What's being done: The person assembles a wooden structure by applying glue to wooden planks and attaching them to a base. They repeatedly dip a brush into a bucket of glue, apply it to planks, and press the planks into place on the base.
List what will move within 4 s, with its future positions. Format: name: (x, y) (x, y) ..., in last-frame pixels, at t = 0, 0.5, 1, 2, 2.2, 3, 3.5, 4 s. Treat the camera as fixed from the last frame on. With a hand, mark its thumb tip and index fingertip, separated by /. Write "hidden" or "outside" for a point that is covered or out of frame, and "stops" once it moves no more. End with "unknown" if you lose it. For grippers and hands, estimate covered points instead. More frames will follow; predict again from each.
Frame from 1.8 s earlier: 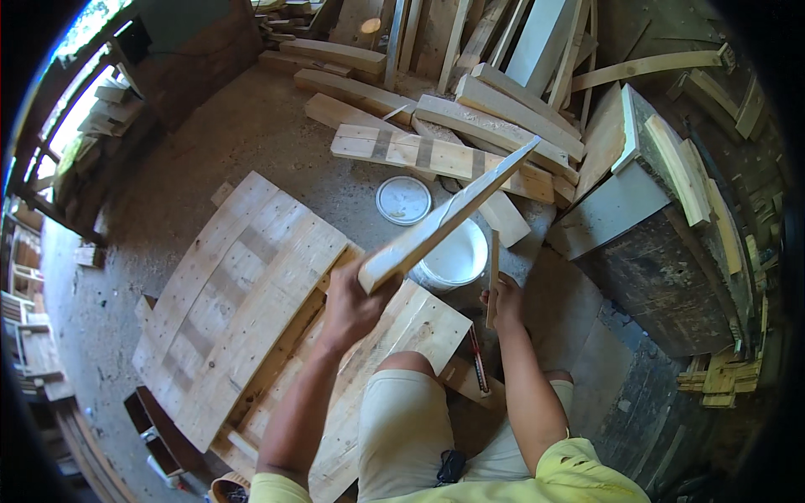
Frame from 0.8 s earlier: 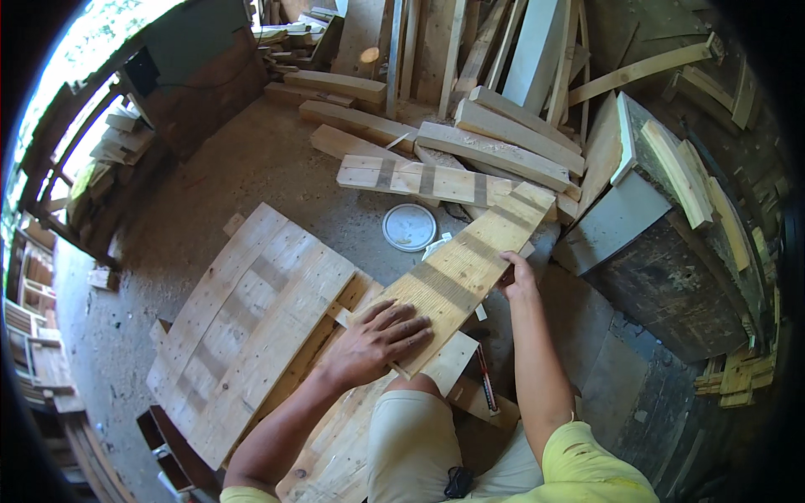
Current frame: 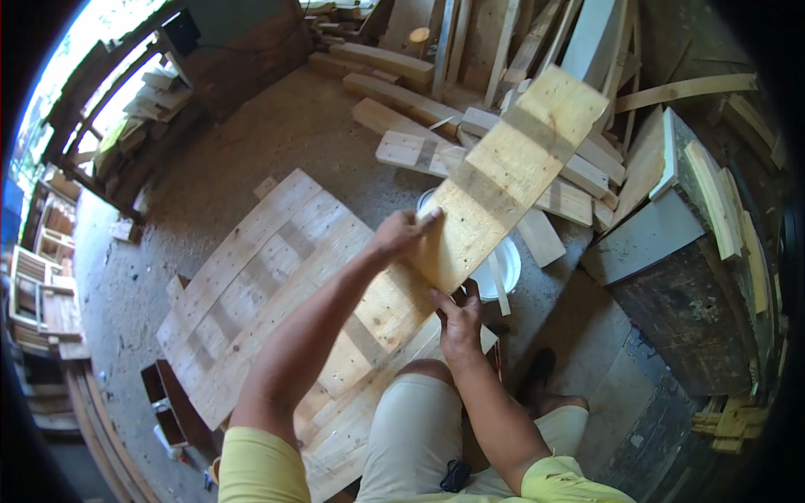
wooden plank with dark stripes: (438, 249) (313, 314) (319, 347) (290, 386) (295, 385) stops
left hand: (435, 214)/(417, 230) (297, 319)/(282, 334) (306, 359)/(290, 369) (246, 454)/(236, 460) (250, 454)/(253, 469) stops
right hand: (431, 293)/(450, 269) (478, 365)/(479, 353) (460, 376)/(457, 371) (437, 272)/(450, 251) (437, 275)/(451, 264) (440, 274)/(447, 265) stops

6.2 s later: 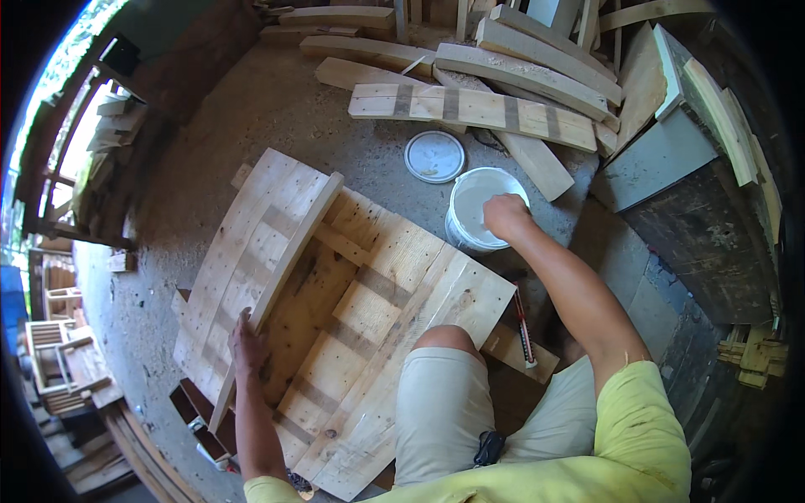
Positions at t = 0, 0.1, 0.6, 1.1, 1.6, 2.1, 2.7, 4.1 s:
plain pale wooden plank: (270, 299) (268, 296) (273, 273) (344, 285) (358, 300) (356, 306) (361, 307) (396, 227)
flat wooden glue stick: (493, 224) (486, 227) (517, 221) (509, 229) (458, 177) (445, 201) (417, 238) (494, 232)
left hand: (262, 329)/(248, 311) (262, 325)/(248, 310) (257, 319)/(240, 303) (334, 328)/(317, 316) (349, 336)/(333, 328) (349, 337)/(333, 328) (355, 336)/(338, 327) (414, 198)/(409, 190)
right hand: (496, 214)/(496, 216) (493, 216)/(492, 218) (533, 228)/(533, 233) (525, 245)/(525, 241) (474, 191)/(468, 183) (468, 202)/(456, 190) (440, 250)/(427, 237) (513, 255)/(505, 241)

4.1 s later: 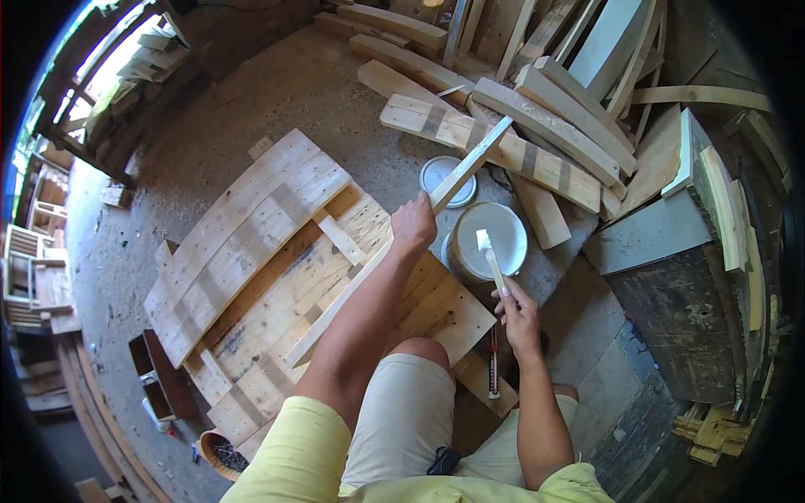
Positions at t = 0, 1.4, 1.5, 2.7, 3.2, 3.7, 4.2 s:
plain pale wooden plank: (400, 239) (406, 238) (406, 240) (401, 261) (405, 268) (403, 284) (404, 293)
flat wooden glue stick: (493, 264) (433, 248) (421, 258) (415, 269) (446, 281) (379, 372) (363, 426)
left hand: (426, 216)/(423, 207) (315, 358)/(298, 335) (315, 357)/(299, 334) (331, 359)/(323, 332) (344, 364)/(337, 334) (357, 369)/(347, 336) (362, 368)/(356, 336)
right hand: (505, 289)/(500, 276) (456, 259)/(449, 249) (447, 269)/(438, 258) (435, 306)/(429, 279) (476, 309)/(464, 284) (423, 401)/(407, 375) (419, 443)/(399, 420)

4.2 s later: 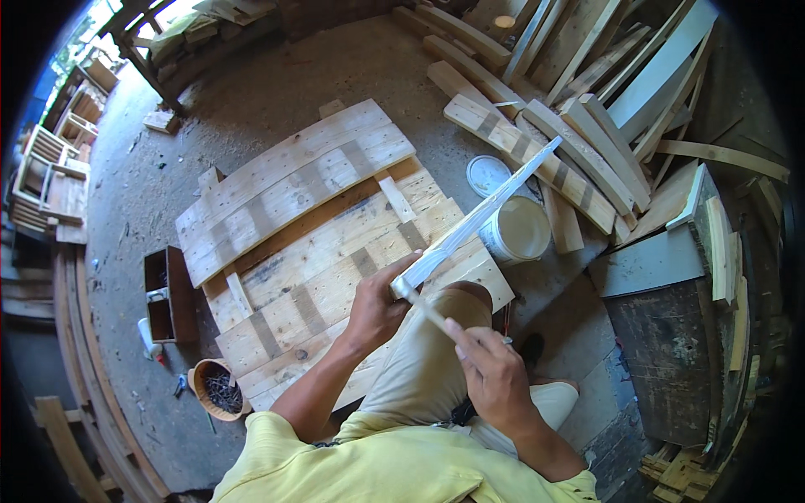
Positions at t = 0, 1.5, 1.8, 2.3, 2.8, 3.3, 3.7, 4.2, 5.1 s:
plain pale wooden plank: (468, 226) (437, 223) (420, 199) (324, 213) (322, 245) (320, 251) (317, 256) stops
flat wooden glue stick: (430, 314) (529, 248) (529, 248) (529, 248) (529, 248) (529, 248) (529, 248) (529, 248) hidden
left hand: (419, 286)/(420, 256) (399, 226)/(400, 207) (422, 154)/(402, 182) (329, 192)/(304, 208) (327, 220)/(309, 228) (334, 220)/(317, 223) (337, 222)/(321, 221) (257, 285)/(238, 280) (236, 323)/(218, 340)
right hand: (466, 348)/(455, 320) (474, 221)/(483, 213) (417, 227)/(433, 212) (490, 260)/(495, 243) (505, 303)/(505, 297) (503, 308)/(498, 305) (507, 304)/(503, 301) (523, 278)/(527, 274) (444, 202)/(462, 186)

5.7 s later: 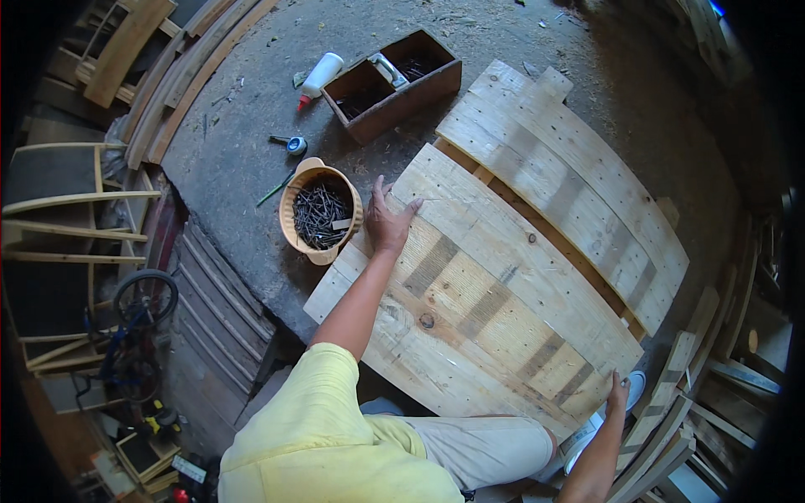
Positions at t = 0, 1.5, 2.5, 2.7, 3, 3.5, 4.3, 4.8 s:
plain pale wooden plank: (535, 268) (547, 257) stops
wooden plank with dark stripes: (572, 207) (572, 207) (572, 207) (572, 207) (572, 207) (572, 207) (572, 207) (586, 218)
small wooden block: (341, 224) (350, 203) (395, 183) (395, 184) (395, 182) (317, 198) (331, 208) (331, 208)
left hand: (422, 203)/(382, 177) (360, 204)/(357, 202) (399, 185)/(398, 182) (398, 186)/(397, 182) (398, 186)/(398, 183) (324, 201)/(319, 189) (562, 274)/(565, 251) (562, 237)/(588, 222)
right hand: (616, 370)/(626, 377) (615, 438)/(618, 438) (574, 482)/(571, 485) (568, 484)/(563, 489) (568, 484)/(566, 486) (546, 495)/(540, 498) outside outside

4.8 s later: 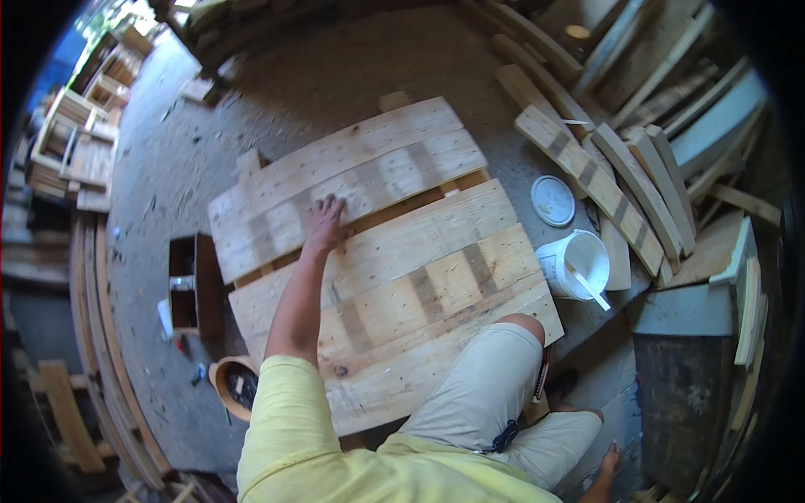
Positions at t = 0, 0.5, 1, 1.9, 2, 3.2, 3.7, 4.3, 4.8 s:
wooden plank with dark stripes: (352, 195) (350, 178) (353, 159) (444, 240) (445, 241) (446, 251) stops
flat wooden glue stick: (587, 287) (587, 287) (587, 287) (582, 270) (582, 272) (593, 264) (581, 205) (565, 218) (546, 236)
left hand: (343, 231)/(343, 201) (322, 215)/(320, 194) (310, 192)/(298, 176) (415, 275)/(399, 259) (415, 275)/(399, 259) (422, 278)/(409, 264) (421, 282)/(410, 267) stops
right hand: (614, 441)/(614, 447) (577, 468)/(575, 474) (580, 447)/(582, 452) (567, 260)/(565, 262) (567, 260)/(565, 261) (593, 279)/(587, 274) (581, 223)/(580, 211) (573, 237)/(570, 223) (552, 259)/(550, 242)

